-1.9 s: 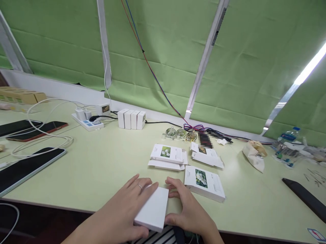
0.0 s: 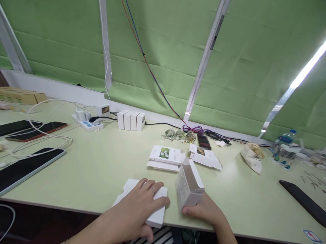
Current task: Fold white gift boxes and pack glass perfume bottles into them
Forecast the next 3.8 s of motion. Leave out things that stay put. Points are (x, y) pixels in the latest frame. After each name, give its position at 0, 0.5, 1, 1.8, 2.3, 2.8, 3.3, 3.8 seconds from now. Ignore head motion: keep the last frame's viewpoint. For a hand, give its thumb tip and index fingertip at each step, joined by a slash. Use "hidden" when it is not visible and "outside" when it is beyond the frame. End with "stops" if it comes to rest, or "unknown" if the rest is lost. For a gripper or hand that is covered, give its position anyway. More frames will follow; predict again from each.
plain white cardboard box insert: (148, 205) (147, 205) (159, 176) (148, 198) (145, 201) (153, 186) (150, 190) (151, 190)
white gift box with flower picture: (189, 187) (201, 176) stops
left hand: (152, 238)/(168, 204) (130, 229)/(150, 182) (144, 203)/(155, 188) (137, 221)/(147, 174) (135, 222)/(145, 177) (132, 200)/(134, 170) (131, 199)/(132, 199) (130, 198)/(135, 176)
right hand: (183, 211)/(179, 184) (194, 179)/(209, 164) (175, 187)/(174, 179) (159, 227)/(164, 182) (159, 230)/(163, 181) (164, 208)/(168, 178) (163, 217)/(165, 182) (162, 214)/(168, 178)

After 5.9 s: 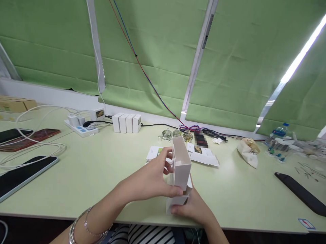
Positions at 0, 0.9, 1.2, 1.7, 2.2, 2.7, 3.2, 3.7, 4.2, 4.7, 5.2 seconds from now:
plain white cardboard box insert: (181, 163) (182, 171) (182, 174) (179, 185) (178, 187) hidden hidden hidden hidden hidden hidden
white gift box with flower picture: (178, 199) (179, 199) (177, 198) (178, 192) (178, 192) (178, 192) (202, 176) (200, 174) (182, 181) (214, 178) (214, 175)
right hand: (171, 209)/(178, 167) (168, 215)/(176, 168) (169, 214)/(177, 166) (169, 214)/(176, 166) (171, 213)/(177, 167) (171, 215)/(176, 167) (196, 186)/(204, 163) (227, 180)/(233, 160) (190, 194)/(187, 168) (208, 190)/(203, 175) (206, 187)/(205, 171)

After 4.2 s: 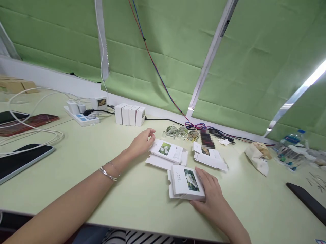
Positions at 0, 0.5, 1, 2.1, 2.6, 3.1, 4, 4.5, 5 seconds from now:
white gift box with flower picture: (186, 183) (223, 184) (223, 181) (207, 193) (207, 191) (216, 182) (190, 182) (246, 180) (230, 173)
round glass perfume bottle: (172, 131) (172, 131) (172, 131) (172, 131) (172, 131) (172, 131) (172, 129) (171, 164) (169, 189)
left hand: (154, 136)/(155, 133) (150, 138)/(151, 135) (151, 139)/(151, 136) (208, 184)/(207, 192) (204, 179)/(210, 194) (182, 133)/(184, 130) (173, 128)/(172, 125) (170, 164)/(168, 160) (164, 190)/(169, 177)
right hand: (195, 200)/(193, 170) (218, 199)/(210, 178) (216, 194)/(212, 174) (199, 222)/(191, 177) (198, 222)/(192, 176) (208, 202)/(204, 180) (201, 205)/(201, 170) (230, 194)/(223, 171) (242, 172)/(219, 161)

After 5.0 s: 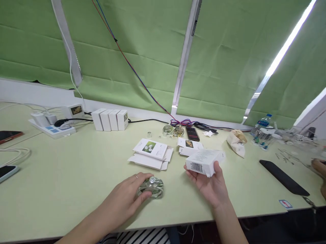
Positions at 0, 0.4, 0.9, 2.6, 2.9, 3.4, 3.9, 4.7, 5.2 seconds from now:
white gift box with flower picture: (204, 162) (199, 165) (205, 164) hidden (196, 182) (199, 179) stops
small perfume spray nozzle: (160, 136) (160, 136) (160, 136) (160, 136) (160, 136) (159, 145) (158, 156) (150, 181) (150, 181)
left hand: (147, 190)/(152, 177) (184, 178)/(195, 168) (177, 178)/(190, 170) (159, 181)/(165, 168) (149, 125)/(151, 122) (163, 140)/(163, 139) (157, 159)/(160, 158) (151, 181)/(154, 179) (154, 184)/(155, 176)
right hand: (215, 159)/(198, 153) (203, 163)/(192, 160) (195, 169)/(196, 159) unknown

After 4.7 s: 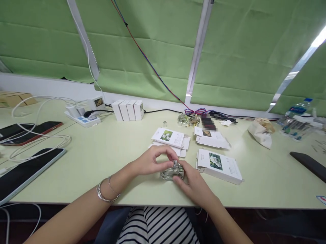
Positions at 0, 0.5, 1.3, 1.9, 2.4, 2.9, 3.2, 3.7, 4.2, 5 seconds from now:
clear and silver perfume cap: (165, 123) (165, 123) (165, 123) (165, 123) (165, 123) (165, 123) (166, 127) (169, 136) (174, 155) (171, 167)
left hand: (173, 164)/(175, 162) (176, 166)/(176, 159) (176, 167)/(174, 154) (176, 169)/(175, 155) (176, 169)/(175, 154) (169, 140)/(171, 135) (168, 121)/(168, 119) (169, 121)/(168, 118) (175, 152)/(175, 151) (167, 175)/(172, 157)
right hand: (176, 178)/(173, 163) (175, 177)/(172, 163) (177, 177)/(173, 156) (179, 177)/(170, 160) (179, 176)/(170, 160) (176, 177)/(175, 157) (174, 178)/(174, 156) (173, 179)/(172, 156) (172, 179)/(170, 158) (174, 180)/(171, 160)

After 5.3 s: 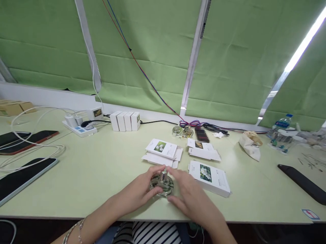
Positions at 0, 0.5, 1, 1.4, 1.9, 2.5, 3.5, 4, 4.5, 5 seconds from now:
white gift box with flower picture: (209, 178) (195, 177) (185, 192) (180, 195) (182, 193) (183, 175) (181, 173) (181, 174) (182, 172) (181, 171)
round glass perfume bottle: (162, 185) (164, 179) (172, 185) (174, 198) (184, 197) hidden hidden hidden hidden hidden
clear and silver perfume cap: (164, 176) (160, 166) (164, 170) (176, 199) hidden hidden hidden hidden hidden hidden
left hand: (158, 187)/(164, 168) (158, 183)/(158, 156) (163, 186)/(167, 157) (174, 184)/(179, 187) (175, 190)/(175, 199) (177, 167)/(178, 175) (159, 166)/(168, 163) (166, 170)/(172, 164) (180, 168)/(177, 155) (179, 171)/(172, 154)
right hand: (174, 192)/(170, 167) (198, 196)/(189, 167) (197, 222)/(169, 180) (195, 207)/(170, 181) (197, 208)/(172, 181) (191, 180)/(182, 165) (188, 178)/(194, 177) (188, 177)/(189, 167) (190, 174)/(187, 168) (190, 175)/(187, 168)

